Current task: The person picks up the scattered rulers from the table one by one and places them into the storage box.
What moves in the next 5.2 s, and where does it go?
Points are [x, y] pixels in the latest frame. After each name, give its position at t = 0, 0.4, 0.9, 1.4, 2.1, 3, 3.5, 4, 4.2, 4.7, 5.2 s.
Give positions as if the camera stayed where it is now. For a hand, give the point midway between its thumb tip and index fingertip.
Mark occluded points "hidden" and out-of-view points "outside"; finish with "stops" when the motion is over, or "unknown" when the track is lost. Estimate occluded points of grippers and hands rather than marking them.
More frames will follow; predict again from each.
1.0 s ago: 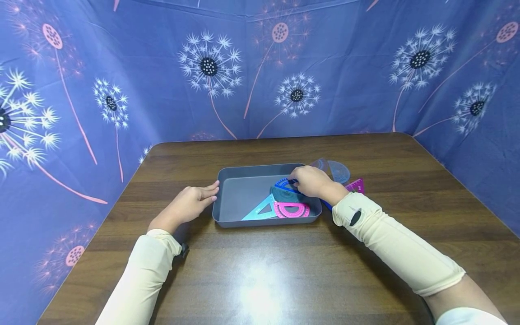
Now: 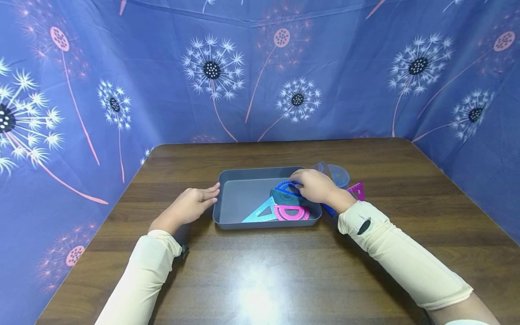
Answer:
magenta set square: [357, 190] [357, 190] [357, 190] [357, 190] [355, 196] [354, 195] [353, 196] [353, 198] [354, 200] [357, 204] [358, 207]

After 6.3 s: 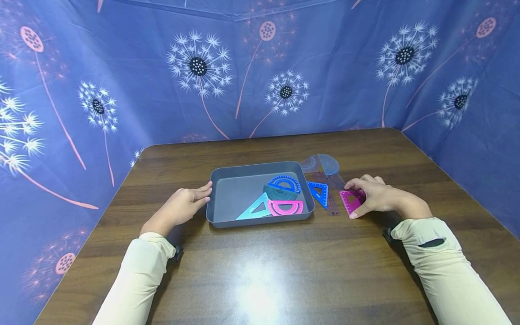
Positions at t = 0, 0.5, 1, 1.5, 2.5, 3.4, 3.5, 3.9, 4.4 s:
magenta set square: [352, 200] [350, 202] [347, 205] [348, 205] [348, 203] [355, 201] [354, 197] [341, 172] [285, 177]
right hand: [354, 204] [351, 206] [351, 205] [355, 206] [354, 204] [362, 192] [363, 189] [356, 165] [294, 167]

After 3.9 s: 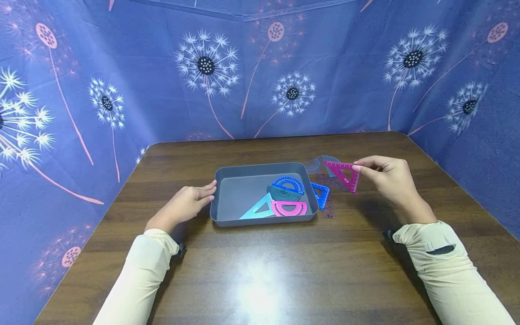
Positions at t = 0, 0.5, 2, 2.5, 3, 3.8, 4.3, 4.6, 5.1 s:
magenta set square: [346, 174] [290, 178] [234, 212] [235, 212] [236, 212] stops
right hand: [361, 167] [299, 168] [235, 213] unknown

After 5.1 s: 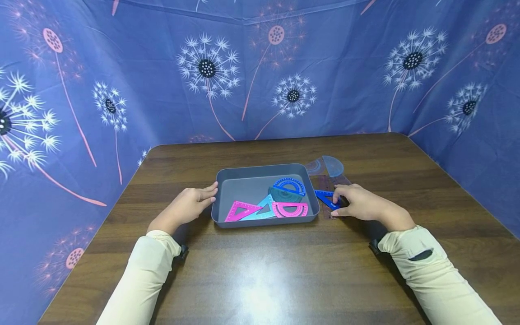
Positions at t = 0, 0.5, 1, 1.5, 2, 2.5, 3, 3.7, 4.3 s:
blue set square: [329, 199] [332, 201] [334, 202] [335, 201] [337, 205] [341, 210] [343, 202] [340, 170] [273, 163]
right hand: [340, 211] [342, 207] [341, 205] [341, 205] [343, 207] [348, 208] [353, 195] [358, 167] [289, 158]

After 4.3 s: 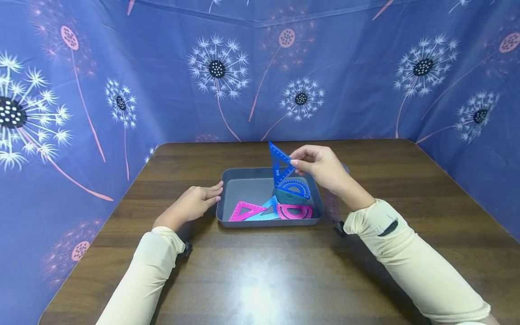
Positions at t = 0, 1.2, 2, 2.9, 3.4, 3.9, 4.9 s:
blue set square: [280, 165] [230, 202] stops
right hand: [296, 161] [241, 201] [235, 207] [269, 185] [319, 175] [339, 202] [340, 217]

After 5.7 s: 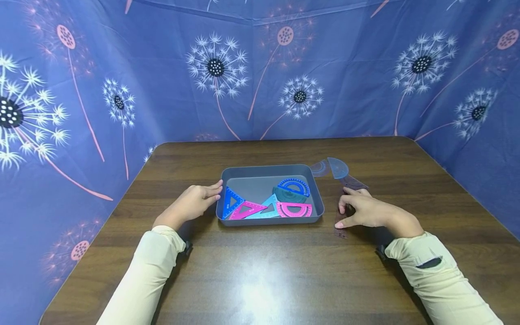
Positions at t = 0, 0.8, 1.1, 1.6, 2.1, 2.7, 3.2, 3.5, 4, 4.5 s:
translucent purple stencil ruler: [340, 214] [347, 220] [348, 219] [348, 220] [349, 221] [350, 218] [353, 216] [354, 218] [349, 227] [353, 211]
right hand: [346, 223] [348, 212] [350, 209] [353, 210] [354, 210] [353, 203] [355, 203] [356, 202] [361, 195] [374, 182]

